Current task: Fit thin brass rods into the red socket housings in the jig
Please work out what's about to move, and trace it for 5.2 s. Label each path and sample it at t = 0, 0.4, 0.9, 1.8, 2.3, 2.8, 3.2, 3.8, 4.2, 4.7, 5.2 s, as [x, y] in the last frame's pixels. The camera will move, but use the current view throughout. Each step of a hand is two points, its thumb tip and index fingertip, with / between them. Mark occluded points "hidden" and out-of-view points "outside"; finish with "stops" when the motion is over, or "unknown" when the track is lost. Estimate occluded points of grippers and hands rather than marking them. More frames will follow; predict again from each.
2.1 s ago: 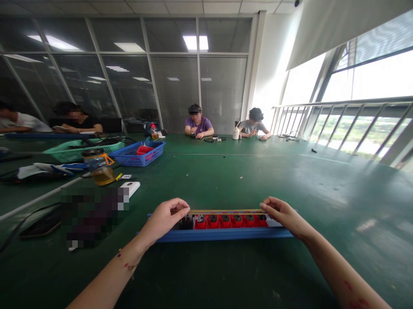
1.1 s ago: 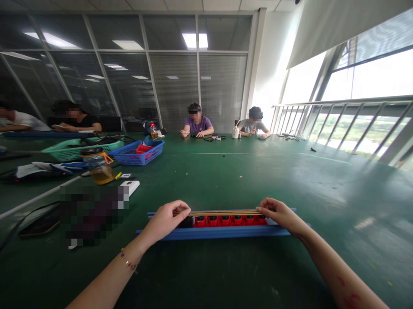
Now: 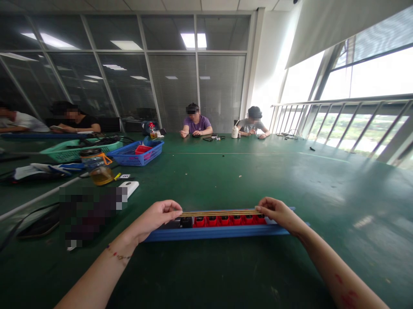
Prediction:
thin brass rod: [221, 211] [220, 211] [220, 211] [223, 191] [222, 196] stops
thin brass rod: [221, 213] [220, 213] [220, 213] [223, 212] [225, 212] [249, 192] [235, 198] [224, 199] stops
thin brass rod: [221, 215] [220, 214] [220, 214] [219, 215] [219, 215] [219, 215] [219, 215] [219, 215] [219, 215] [219, 215] [246, 197]
left hand: [182, 211]/[182, 212] [183, 211]/[183, 213] [185, 211]/[183, 215] [185, 186]/[186, 188] [189, 198]/[190, 198] [189, 198]/[190, 200] [193, 195]/[190, 200] [191, 200]/[190, 201] stops
right hand: [258, 208]/[259, 210] [258, 208]/[258, 211] [257, 207]/[258, 211] [267, 205]/[265, 208] [266, 210]/[267, 215] [297, 186]/[295, 196] [276, 195]/[280, 202] [255, 199]/[254, 198] [263, 203]/[264, 207] [266, 214]/[270, 219] [290, 181]/[291, 191]

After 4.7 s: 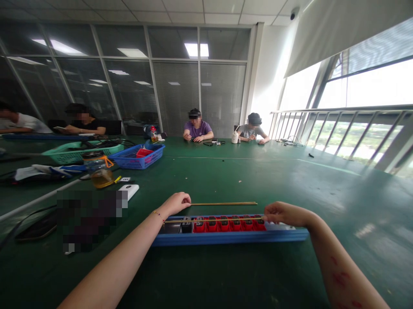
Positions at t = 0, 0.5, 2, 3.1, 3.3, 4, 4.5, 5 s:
thin brass rod: [223, 203] [224, 203] [221, 204] [223, 209] [224, 214] stops
thin brass rod: [224, 204] [225, 204] [221, 204] [223, 210] [224, 214] [224, 218] stops
thin brass rod: [219, 221] [246, 203] [221, 205] [223, 212] [224, 215] [224, 219] stops
left hand: [192, 204]/[190, 205] [191, 204]/[190, 205] [191, 205]/[191, 206] [192, 214]/[193, 210] [191, 210]/[192, 213] [190, 213]/[188, 218] [190, 214]/[189, 219] [187, 213]/[185, 217]
right hand: [266, 220]/[270, 225] [290, 187]/[290, 197] [254, 203]/[247, 203] [260, 205]/[257, 207] [258, 208]/[258, 209] [256, 212]/[257, 215] [256, 213]/[256, 216] [258, 209]/[259, 217]

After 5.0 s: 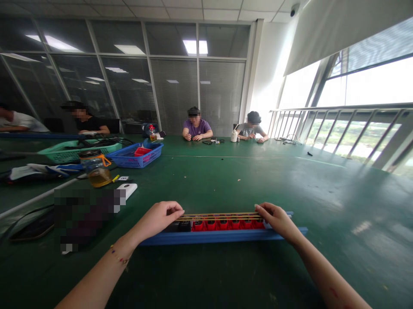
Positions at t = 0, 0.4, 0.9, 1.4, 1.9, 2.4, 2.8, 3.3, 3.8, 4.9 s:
thin brass rod: [221, 214] [221, 212] [221, 189] [217, 202] [218, 204] stops
thin brass rod: [221, 216] [221, 216] [220, 216] [220, 216] [219, 216] [223, 215] [240, 202] [227, 205] [222, 206] [222, 205]
left hand: [185, 212]/[184, 216] [184, 211]/[188, 212] [181, 187]/[183, 188] [185, 204]/[186, 205] [185, 203]/[186, 205] [185, 203]/[185, 205] [185, 204]/[185, 205] [191, 208]/[186, 206] [188, 206]/[185, 207] [188, 206]/[185, 207]
right hand: [257, 208]/[258, 215] [257, 210]/[257, 216] [262, 204]/[264, 207] [260, 208]/[265, 219] [259, 211]/[265, 222] [262, 207]/[268, 218] [282, 195]/[285, 206] [263, 203]/[267, 206] [258, 203]/[254, 202] [255, 214]/[261, 222]

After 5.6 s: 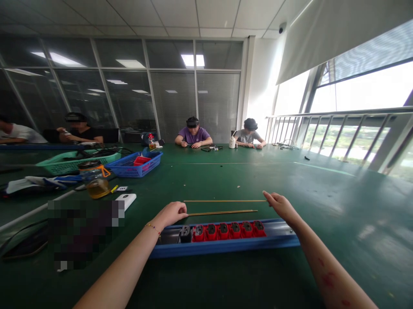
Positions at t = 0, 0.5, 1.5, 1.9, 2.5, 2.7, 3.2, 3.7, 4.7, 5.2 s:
thin brass rod: [222, 213] [223, 213] [223, 213] [222, 213] [221, 213] [221, 213] [222, 213] [224, 202] [222, 218] [222, 223]
thin brass rod: [223, 213] [223, 213] [223, 213] [222, 213] [221, 213] [221, 213] [222, 213] [224, 202] [222, 220] [222, 224]
thin brass rod: [225, 201] [223, 210] [222, 211] [221, 212] [221, 212] [221, 212] [222, 212] [224, 202] [222, 222] [222, 226]
left hand: [189, 215]/[186, 216] [190, 214]/[186, 215] [190, 216]/[186, 216] [190, 216]/[186, 216] [191, 216]/[187, 217] [188, 216]/[187, 217] [184, 217]/[187, 217] [194, 201]/[193, 209] [187, 220]/[189, 220] [190, 220]/[188, 224]
right hand: [264, 193]/[270, 206] [256, 204]/[268, 213] [264, 209]/[258, 207] unknown

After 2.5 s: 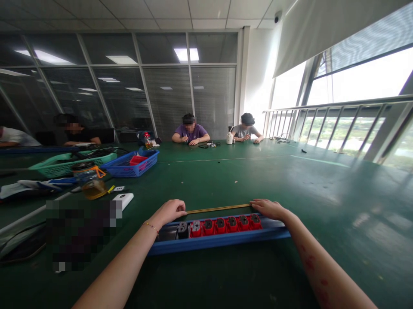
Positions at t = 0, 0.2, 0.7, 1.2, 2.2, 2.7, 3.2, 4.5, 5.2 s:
thin brass rod: [218, 209] [218, 208] [219, 208] [220, 197] [218, 213] [218, 218] stops
thin brass rod: [218, 209] [218, 208] [219, 208] [220, 197] [218, 215] [218, 219] stops
thin brass rod: [218, 208] [218, 207] [219, 207] [220, 197] [219, 217] [219, 221] [217, 221] stops
left hand: [188, 213]/[184, 214] [185, 213]/[184, 214] [181, 214]/[184, 214] [189, 198]/[189, 205] [183, 217]/[184, 216] [185, 217]/[184, 220] [185, 218]/[184, 222] [181, 218]/[181, 221] [179, 219]/[183, 218]
right hand: [253, 205]/[250, 202] [253, 203]/[251, 201] [253, 203]/[251, 204] [251, 206]/[248, 193] [251, 205]/[254, 211] [250, 213]/[255, 214] [250, 213]/[254, 215] stops

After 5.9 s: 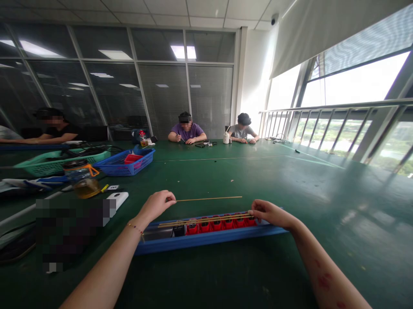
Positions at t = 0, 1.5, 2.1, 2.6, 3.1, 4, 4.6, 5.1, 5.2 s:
thin brass rod: [208, 198] [210, 206] [212, 209] stops
thin brass rod: [212, 218] [223, 213] [213, 209] stops
thin brass rod: [210, 221] [210, 221] [210, 221] [210, 221] [210, 221] [216, 205] [214, 208] stops
left hand: [176, 201]/[175, 203] [178, 211]/[177, 213] [182, 213]/[178, 213] stops
right hand: [251, 213]/[254, 215] [257, 200]/[263, 206] [246, 207]/[247, 207] [249, 196]/[250, 201] [252, 222]/[257, 221] [253, 198]/[254, 207] [249, 206]/[244, 205] [250, 205]/[242, 203] [250, 205]/[242, 202]

